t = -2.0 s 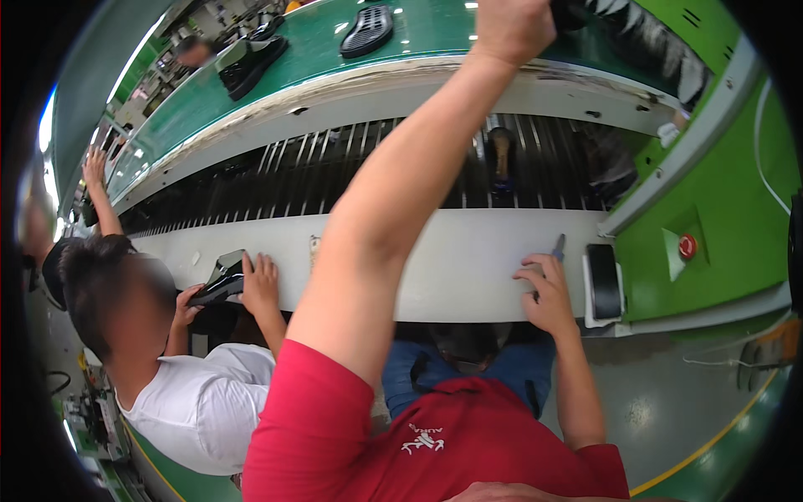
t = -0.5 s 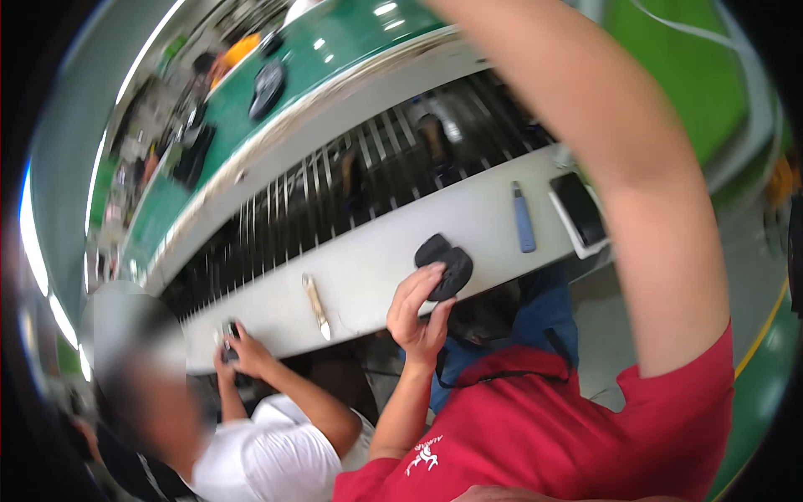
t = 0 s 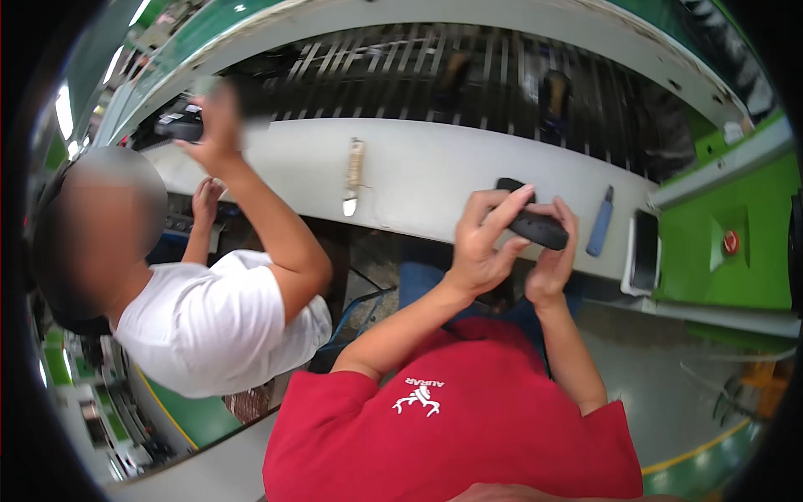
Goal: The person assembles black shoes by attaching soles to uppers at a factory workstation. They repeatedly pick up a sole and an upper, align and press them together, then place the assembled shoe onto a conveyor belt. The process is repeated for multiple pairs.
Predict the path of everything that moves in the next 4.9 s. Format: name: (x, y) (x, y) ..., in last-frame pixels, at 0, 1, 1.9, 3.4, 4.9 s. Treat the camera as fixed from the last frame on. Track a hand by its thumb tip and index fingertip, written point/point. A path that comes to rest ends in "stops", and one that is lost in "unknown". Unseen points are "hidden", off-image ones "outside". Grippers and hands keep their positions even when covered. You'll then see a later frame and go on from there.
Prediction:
black rubber shoe sole: (532, 221) (515, 265) (508, 205) (502, 181) (528, 265)
left hand: (532, 240)/(524, 187) (504, 197)/(501, 183) (502, 145)/(492, 147) (495, 116)/(484, 109) (510, 220)/(504, 200)
right hand: (551, 246)/(549, 201) (554, 211)/(531, 210) (568, 146)/(559, 110) (565, 232)/(584, 215) (552, 240)/(560, 217)

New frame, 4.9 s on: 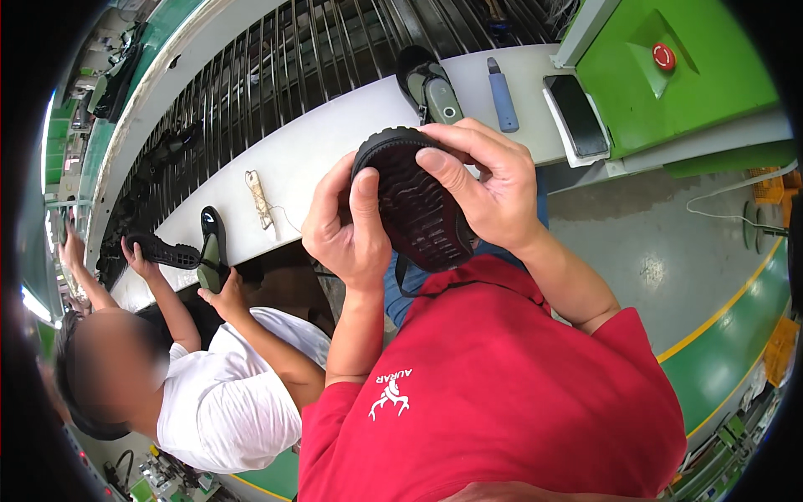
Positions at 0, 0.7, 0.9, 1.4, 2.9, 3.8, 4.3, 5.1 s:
black rubber shoe sole: (414, 201) (410, 233) (403, 236) (403, 232) (415, 212) (376, 133) (377, 130) (350, 121)
glossy black shoe upper on green last: (429, 88) (429, 88) (429, 88) (429, 88) (429, 88) (465, 94) (478, 111) (420, 168)
left hand: (368, 168)/(356, 152) (357, 188)/(375, 189) (347, 189)/(362, 196) (347, 181)/(365, 182) (356, 162)/(358, 152) (314, 100)/(317, 88) (323, 98)/(315, 74) (399, 145)/(332, 89)
right hand: (421, 162)/(420, 133) (556, 123)/(577, 101) (558, 128)/(575, 110) (556, 140)/(575, 123) (416, 147)/(409, 147) (461, 154)/(497, 108) (464, 167)/(510, 115) (444, 233)/(468, 170)

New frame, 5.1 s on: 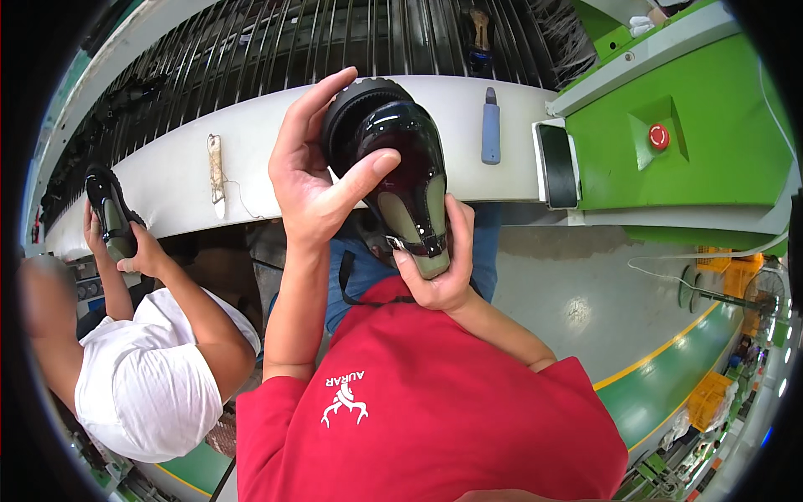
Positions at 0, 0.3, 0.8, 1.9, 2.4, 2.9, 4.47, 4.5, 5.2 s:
black rubber shoe sole: (351, 113) (362, 105) (361, 106) (355, 103) (352, 154) (336, 132) (339, 94) stops
glossy black shoe upper on green last: (404, 182) (396, 183) (395, 186) (391, 183) (395, 150) (391, 158) (388, 174) stops
left hand: (396, 154)/(343, 73) (404, 153)/(354, 77) (400, 150)/(353, 80) (389, 143)/(350, 83) (335, 49)/(362, 47) (368, 92)/(348, 52) (383, 112)/(354, 71) (383, 113)/(354, 71) (367, 118)/(347, 82)
right hand: (403, 250)/(447, 195) (401, 251)/(440, 197) (402, 251)/(439, 197) (399, 248)/(435, 192) (398, 213)/(446, 145) (397, 227)/(438, 163) (396, 238)/(430, 177) stops

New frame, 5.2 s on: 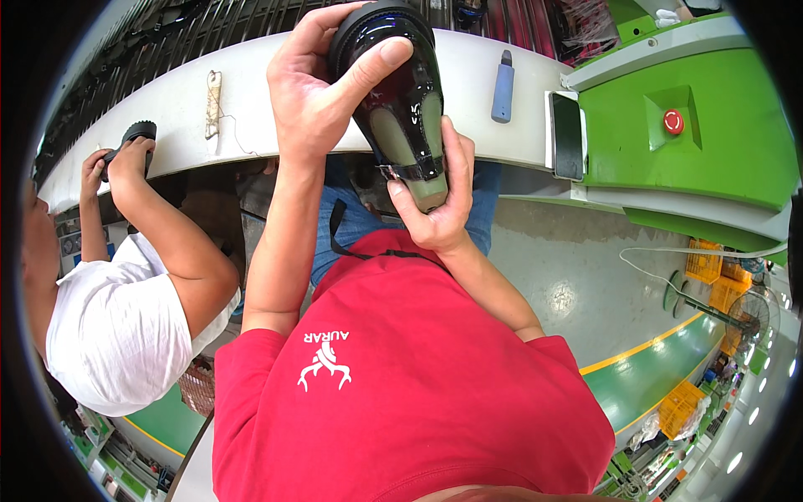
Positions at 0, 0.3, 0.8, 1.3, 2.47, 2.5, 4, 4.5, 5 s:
black rubber shoe sole: (358, 23) (355, 23) (378, 44) (396, 74) (356, 99) (349, 106) (338, 160) (338, 95) (336, 187)
glossy black shoe upper on green last: (398, 109) (400, 110) (445, 78) (456, 87) (347, 150) (335, 158) (344, 230) (338, 156) (371, 156)
left hand: (384, 43)/(366, 11) (388, 46)/(368, 8) (405, 62)/(379, 13) (398, 95)/(382, 63) (290, 115)/(286, 90) (273, 115)/(280, 93) (298, 193)/(297, 146) (290, 105)/(270, 101) (329, 85)/(329, 63)
right hand: (398, 183)/(442, 119) (399, 185)/(446, 118) (440, 170)/(483, 86) (457, 164)/(477, 90) (375, 215)/(376, 150) (368, 221)/(360, 159) (344, 161)/(347, 152) (374, 218)/(398, 161) (408, 214)/(430, 157)

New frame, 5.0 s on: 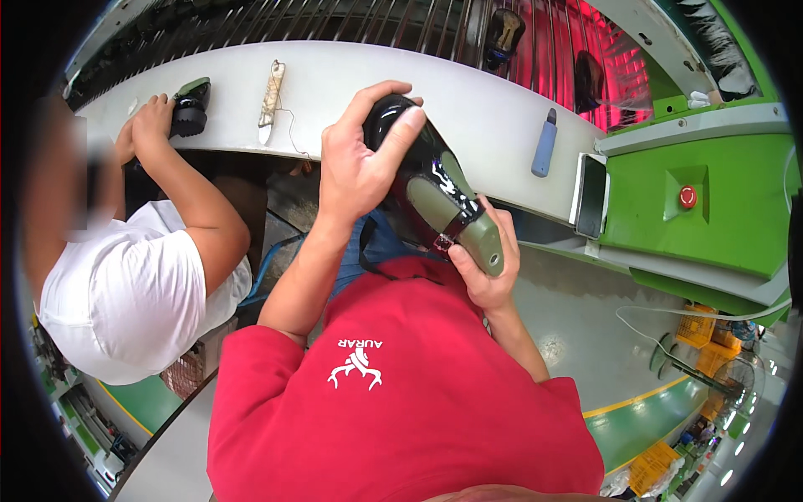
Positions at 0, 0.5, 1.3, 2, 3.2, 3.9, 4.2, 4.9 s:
black rubber shoe sole: (391, 207) (398, 218) (485, 202) (495, 117) (494, 122) (479, 145) (437, 182) (427, 159)
glossy black shoe upper on green last: (430, 186) (434, 196) (503, 167) (451, 88) (458, 98) (430, 146) (432, 153) (428, 129)
left hand: (411, 112)/(409, 90) (349, 107)/(390, 98) (451, 163)/(431, 103) (475, 121)/(454, 51) (492, 107)/(464, 51) (431, 184)/(442, 111) (369, 191)/(402, 162) (406, 172)/(412, 103)
right hand: (449, 245)/(478, 197) (487, 229)/(470, 208) (523, 175)/(538, 138) (550, 68)/(477, 48) (541, 70)/(490, 57) (449, 155)/(469, 106) (452, 184)/(459, 124) (449, 161)/(473, 109)

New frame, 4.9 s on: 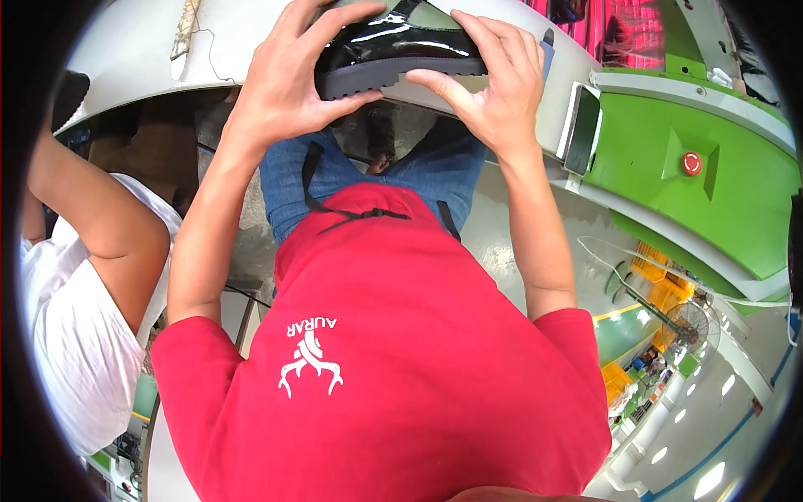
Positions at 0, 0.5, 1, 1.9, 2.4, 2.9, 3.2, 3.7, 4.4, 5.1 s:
black rubber shoe sole: (395, 73) (442, 88) (447, 88) (390, 16) (407, 48) (407, 41) (405, 46) (403, 46) (391, 27) (386, 94)
glossy black shoe upper on green last: (399, 34) (449, 58) (454, 58) outside (433, 18) (434, 16) (431, 20) (430, 19) outside (422, 51)
left hand: (366, 90)/(381, 0) (427, 77)/(470, 16) (438, 79)/(469, 26) (435, 51)/outside (383, 41)/outside (388, 36)/outside (392, 43)/outside (386, 43)/outside (434, 133)/(375, 4) (370, 88)/(411, 67)
right hand: (423, 75)/(466, 15) (437, 99)/(478, 47) (452, 107)/(490, 56) (438, 108)/outside (424, 77)/(521, 8) (417, 77)/(507, 11) (409, 90)/(502, 15) (407, 94)/(495, 14) (424, 106)/(566, 28) (397, 135)/(501, 7)

